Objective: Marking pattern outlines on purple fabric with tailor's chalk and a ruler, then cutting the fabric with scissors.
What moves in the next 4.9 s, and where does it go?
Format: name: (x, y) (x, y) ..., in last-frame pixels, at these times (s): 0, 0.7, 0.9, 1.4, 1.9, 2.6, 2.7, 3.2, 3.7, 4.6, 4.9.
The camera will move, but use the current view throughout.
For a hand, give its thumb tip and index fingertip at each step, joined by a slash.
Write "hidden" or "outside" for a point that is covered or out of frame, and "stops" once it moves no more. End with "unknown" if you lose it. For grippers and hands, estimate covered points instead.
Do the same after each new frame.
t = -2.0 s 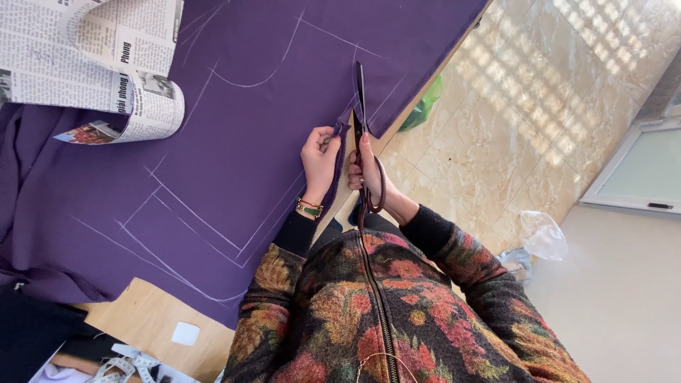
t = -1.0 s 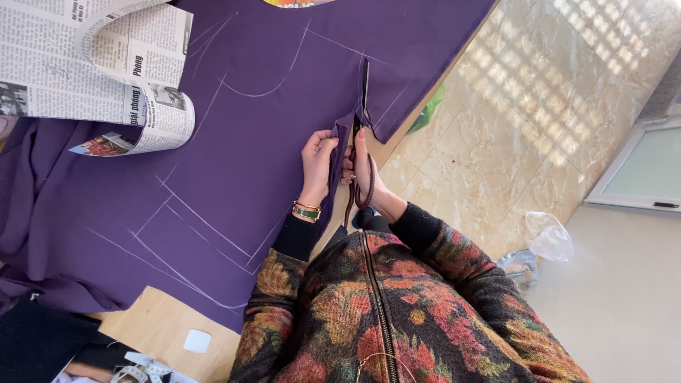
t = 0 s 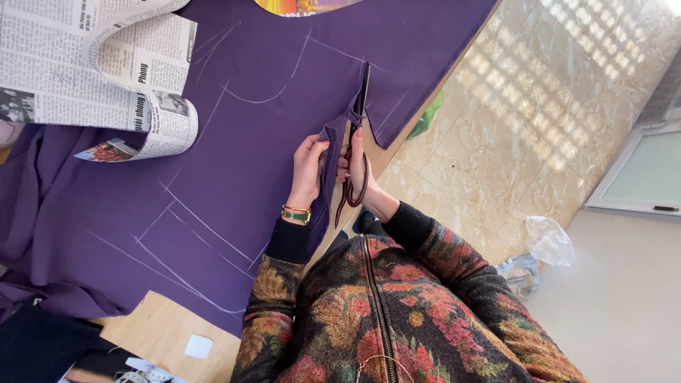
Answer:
large tailor's scissors: (355, 138) (354, 135) (354, 132) (354, 132) (357, 133) (415, 133) (420, 125) (440, 84) (440, 72) (486, 50) (517, 0)
purple fabric with chalk outlines: (243, 160) (243, 161) (243, 161) (242, 161) (243, 163) (263, 157) (265, 157) (294, 141) (294, 141) (294, 134) (307, 116)
left hand: (330, 142)/(329, 141) (323, 143)/(323, 141) (323, 143)/(323, 142) (325, 143)/(324, 142) (325, 144)/(325, 143) (367, 149)/(356, 140) (369, 143)/(360, 135) (362, 77)/(361, 75) (363, 76)/(361, 77) (412, 89)/(397, 87) (477, 20)/outside
right hand: (360, 128)/(342, 152) (360, 123)/(341, 148) (360, 120)/(340, 145) (359, 119)/(342, 144) (362, 120)/(344, 145) (429, 114)/(403, 148) (435, 106)/(409, 141) (449, 64)/(431, 105) (445, 62)/(435, 93) (522, 20)/(472, 70) outside/(492, 22)

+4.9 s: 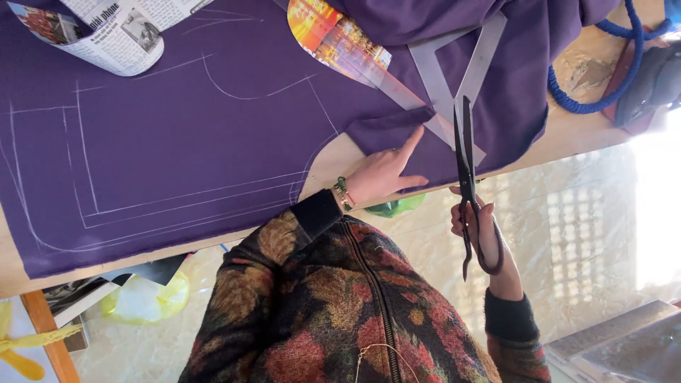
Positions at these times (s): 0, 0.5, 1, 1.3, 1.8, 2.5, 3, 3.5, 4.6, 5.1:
large tailor's scissors: (469, 191) (392, 205) (371, 178) (369, 175) (367, 174) (359, 161) (350, 146) (349, 144) (404, 173) (383, 156)
left hand: (423, 181)/(418, 131) (317, 138)/(317, 139) (315, 139)/(313, 139) (314, 139)/(313, 139) (315, 139)/(313, 138) (315, 139)/(313, 138) (314, 140)/(312, 139) (313, 141)/(312, 139) (285, 198)/(285, 196) (319, 197)/(296, 191)
right hand: (490, 202)/(447, 190) (400, 201)/(381, 222) (375, 181)/(368, 199) (374, 181)/(361, 189) (371, 175)/(367, 190) (362, 158)/(354, 176) (352, 144)/(349, 164) (349, 144)/(348, 163) (411, 162)/(402, 183) (389, 148)/(382, 165)

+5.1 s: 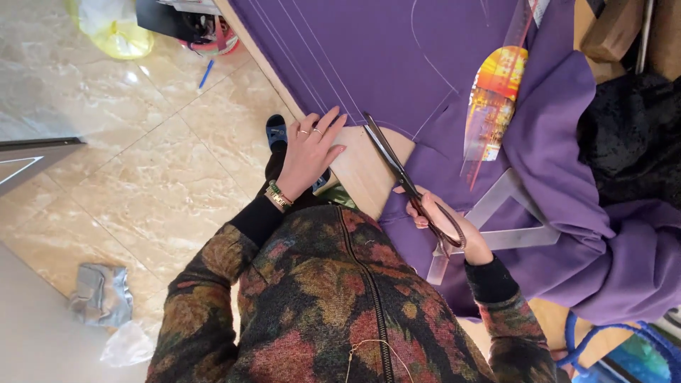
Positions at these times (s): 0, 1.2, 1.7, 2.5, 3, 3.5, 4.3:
large tailor's scissors: (411, 189) (403, 181) (401, 179) stops
left hand: (342, 145)/(343, 118) (339, 140)/(346, 122) (339, 141)/(347, 123) (339, 151)/(344, 145) (345, 158)/(349, 155) (351, 157)/(345, 121) (349, 155)/(345, 122)
right hand: (425, 190)/(397, 193) (406, 187)/(395, 191) (404, 183)/(394, 191) (406, 185)/(393, 192) (406, 184)/(394, 190) (406, 183)/(394, 192) (400, 179)/(398, 196)

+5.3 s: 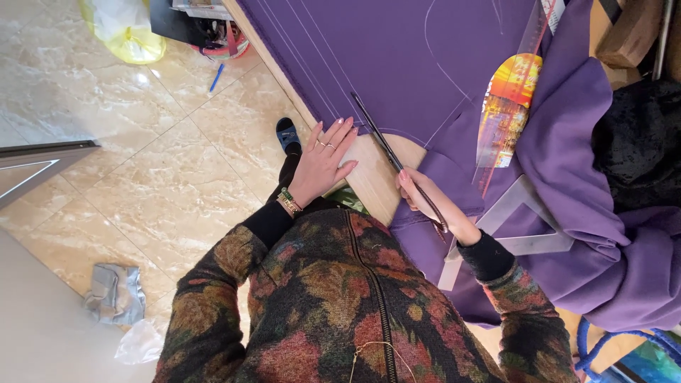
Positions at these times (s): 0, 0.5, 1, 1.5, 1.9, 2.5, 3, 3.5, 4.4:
large tailor's scissors: (399, 168) (387, 147) (377, 133) (372, 126) (363, 112) (351, 92) (334, 66) (327, 52) (307, 18)
right hand: (400, 169)/(398, 187) (390, 151)/(387, 170) (380, 135)/(378, 156) (373, 123)/(372, 149) (365, 107)/(365, 136) (350, 85)/(354, 117) (332, 55)/(339, 94) (322, 39)/(333, 81) (299, 6)/(314, 52)

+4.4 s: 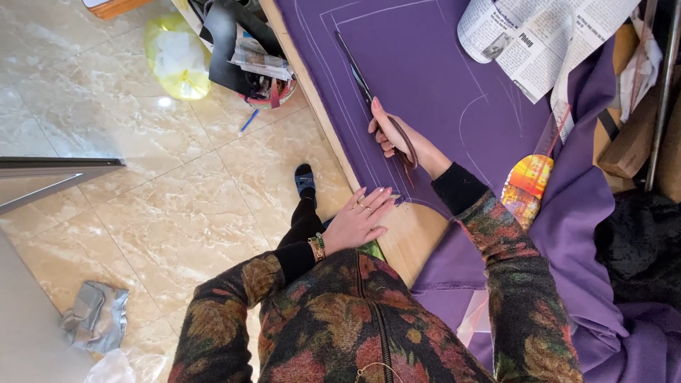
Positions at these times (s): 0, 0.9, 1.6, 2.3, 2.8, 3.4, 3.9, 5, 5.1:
large tailor's scissors: (373, 106) (363, 92) (363, 92) (433, 205) (428, 268) (419, 261) (418, 255) (403, 238) (401, 236)
left hand: (389, 228)/(396, 200) (388, 228)/(395, 200) (387, 229)/(395, 201) (381, 223)/(389, 205) (367, 203)/(360, 186) (369, 207)/(368, 196) (374, 204)/(378, 192) (364, 199)/(374, 193) (364, 198)/(373, 193)
right hand: (371, 99)/(371, 130) (361, 85)/(363, 117) (362, 85)/(365, 117) (444, 200)/(423, 223) (444, 266)/(419, 280) (431, 257)/(405, 266) (426, 254)/(406, 260) (405, 239)/(397, 254) (403, 239)/(399, 255)

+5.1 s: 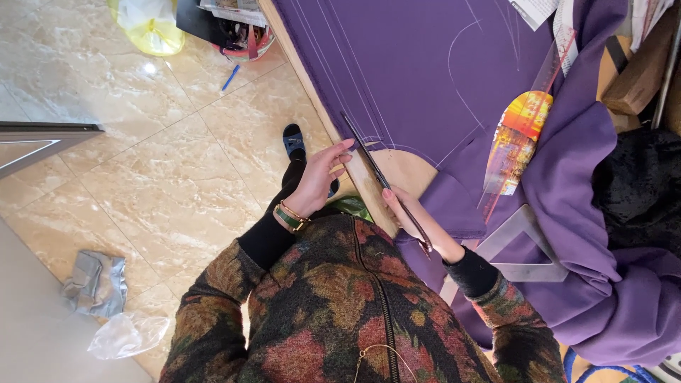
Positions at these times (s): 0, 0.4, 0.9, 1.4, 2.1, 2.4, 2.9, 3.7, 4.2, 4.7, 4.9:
large tailor's scissors: (385, 186) (376, 169) (371, 164) (358, 144) (349, 123) (344, 111) (338, 100) (338, 108) (334, 101) (335, 98) (329, 88)
left hand: (341, 145)/(353, 140) (340, 146)/(351, 142) (338, 146)/(349, 142) (337, 147)/(349, 145) (333, 149)/(344, 146) (332, 150)/(343, 147) (329, 150)/(341, 148) (286, 34)/(293, 28) (281, 27)/(281, 14) (288, 35)/(294, 28) (287, 32)/(292, 24)
right hand: (386, 189)/(383, 206) (380, 173)/(375, 194) (372, 162)/(370, 188) (362, 140)/(358, 168) (352, 117)/(352, 148) (348, 103)/(346, 135) (339, 93)/(342, 127) (337, 104)/(337, 134) (335, 99)/(336, 128) (334, 94)/(335, 120) (330, 84)/(329, 111)

